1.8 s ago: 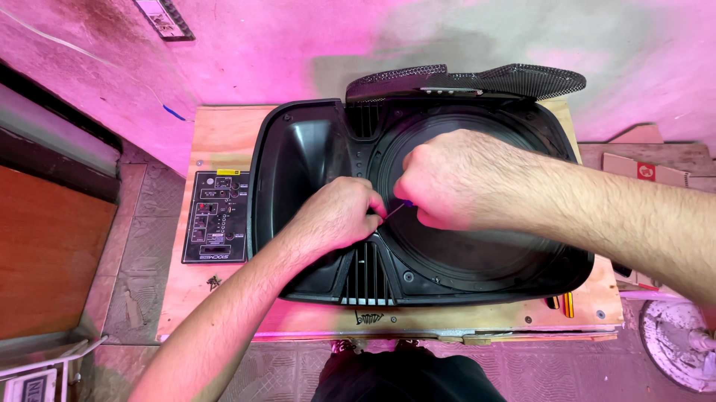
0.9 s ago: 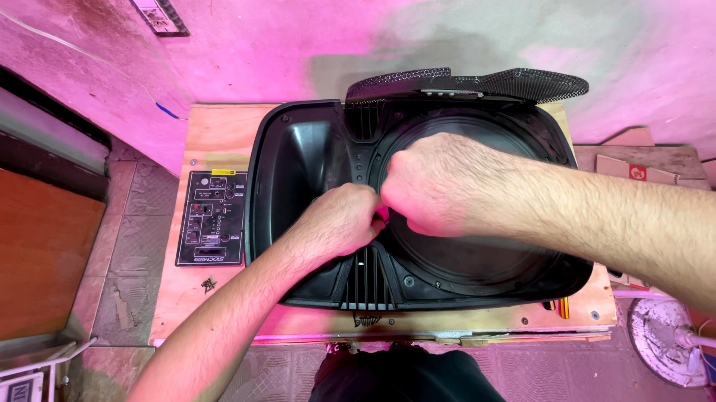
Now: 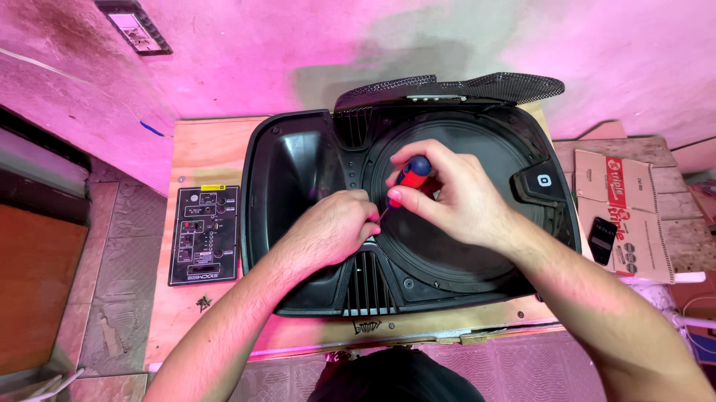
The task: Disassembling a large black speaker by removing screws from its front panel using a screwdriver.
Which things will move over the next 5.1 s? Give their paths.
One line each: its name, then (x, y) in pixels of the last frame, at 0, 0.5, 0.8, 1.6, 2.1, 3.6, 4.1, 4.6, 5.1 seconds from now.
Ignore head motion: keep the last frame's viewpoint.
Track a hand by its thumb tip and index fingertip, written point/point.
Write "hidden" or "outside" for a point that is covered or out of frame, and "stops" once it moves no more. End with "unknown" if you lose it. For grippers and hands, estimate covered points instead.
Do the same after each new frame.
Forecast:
red and blue screwdriver: (403, 190) (405, 190) (404, 185) (407, 190) (407, 189) (422, 211) (432, 220) (438, 223) (421, 213)
right hand: (392, 191)/(394, 160) (394, 185)/(399, 163) (392, 181)/(397, 161) (397, 184)/(399, 167) (397, 182)/(401, 164) (421, 219)/(416, 215) (434, 230)/(427, 230) (450, 231)/(445, 240) (423, 223)/(414, 214)

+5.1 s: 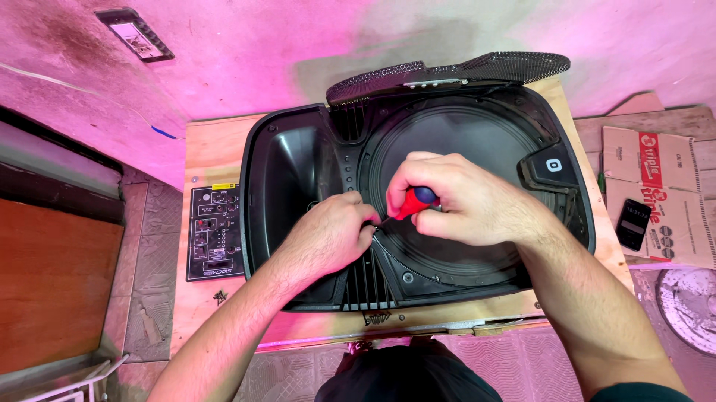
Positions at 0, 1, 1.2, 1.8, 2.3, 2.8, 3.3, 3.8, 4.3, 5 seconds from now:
red and blue screwdriver: (405, 208) (395, 190) (383, 197) (372, 196) (379, 201) (373, 207) (375, 226) (391, 215) (378, 218) (344, 231)
left hand: (371, 229)/(367, 229) (370, 220)/(374, 216) (387, 225)/(380, 205) (380, 216)/(365, 209) (384, 219)/(370, 207) (379, 219)/(374, 206) (381, 240)/(372, 216) (365, 270)/(358, 221) stops
right hand: (407, 218)/(397, 210) (379, 198)/(381, 179) (360, 199)/(377, 183) (354, 209)/(359, 180) (354, 222)/(363, 188) (373, 212)/(355, 186) (367, 253)/(383, 223) (392, 217)/(434, 211) (378, 216)/(408, 217) (352, 231)/(373, 229)

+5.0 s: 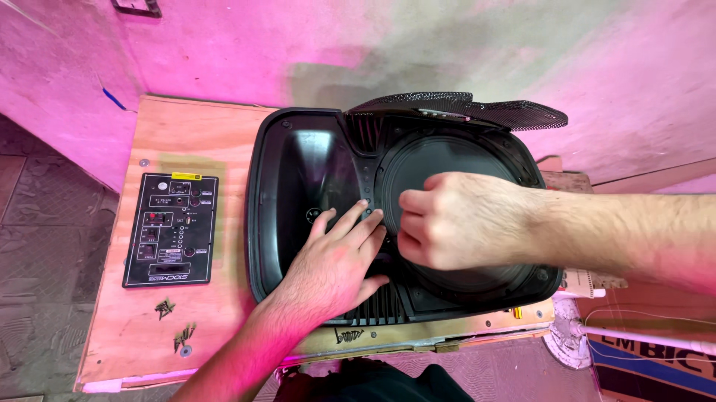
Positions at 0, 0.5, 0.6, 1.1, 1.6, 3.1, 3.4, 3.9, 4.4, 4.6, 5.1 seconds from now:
red and blue screwdriver: (397, 236) (398, 239) (401, 234) hidden hidden (416, 231) (410, 235) (417, 232) (405, 237) (423, 230) (415, 232)
right hand: (407, 236)/(431, 236) (414, 239)/(426, 239) (432, 229)/(429, 228) (425, 236)/(430, 239) (414, 250)/(427, 250) (422, 235)/(437, 227) (435, 227)/(436, 227) (411, 231)/(437, 238) (435, 236)/(451, 243) (422, 234)/(456, 240) (417, 226)/(448, 239)

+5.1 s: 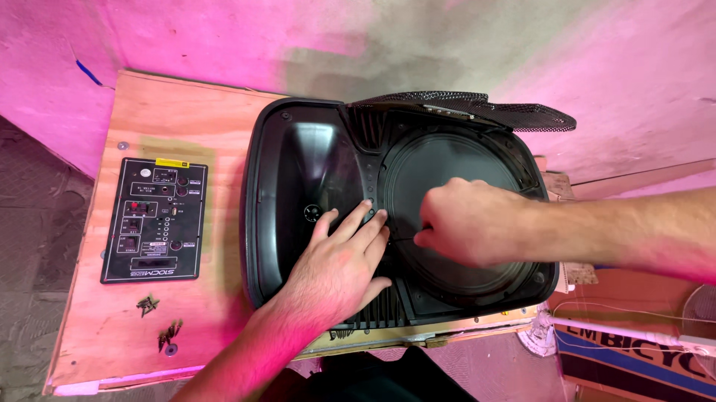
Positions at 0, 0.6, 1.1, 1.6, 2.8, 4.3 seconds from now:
right hand: (423, 229)/(454, 242) (420, 234)/(459, 246) (432, 246)/(443, 253) (432, 244)/(448, 257) (437, 260)/(442, 261) (410, 247)/(443, 245)

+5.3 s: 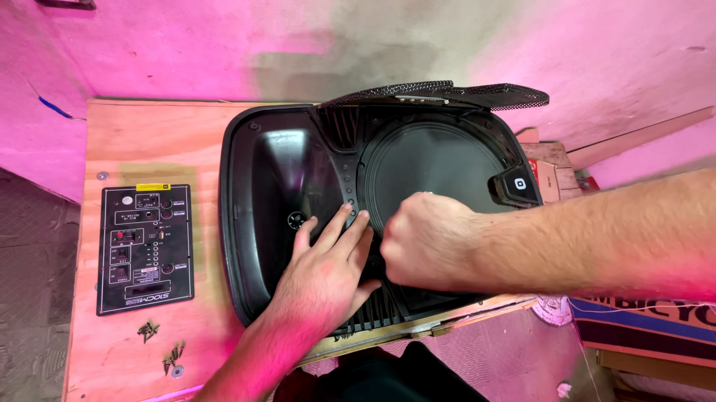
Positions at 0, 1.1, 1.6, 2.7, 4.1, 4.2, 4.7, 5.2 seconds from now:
red and blue screwdriver: hidden hidden (419, 231) (427, 224) (410, 221) (422, 198) (434, 226) (439, 206)
right hand: (422, 258)/(424, 265) (390, 254)/(374, 237) (389, 266)/(430, 262) (417, 263)/(439, 242) (374, 237)/(412, 240) (389, 180)/(410, 218) (423, 266)/(443, 250) (424, 183)/(423, 208)

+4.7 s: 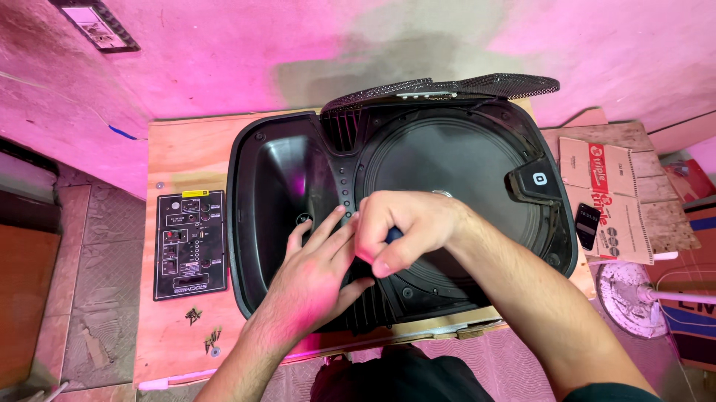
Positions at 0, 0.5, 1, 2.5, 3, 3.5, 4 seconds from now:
red and blue screwdriver: (392, 234) (406, 213) (374, 216) (198, 324) (177, 346) (171, 337) (209, 316)
small dark screw: hidden hidden hidden hidden hidden (161, 369) (156, 348)
left hand: (369, 281)/(364, 231) (368, 282)/(361, 235) (372, 280)/(362, 239) (317, 353)/(280, 306) (320, 341)/(293, 304) (325, 336)/(318, 290) (314, 363)/(275, 319)
right hand: (372, 275)/(406, 259) (387, 190)/(392, 215) (359, 242)/(353, 253) (207, 330)/(200, 314) (186, 339)/(181, 335) (178, 327)/(180, 325) (236, 324)/(206, 310)

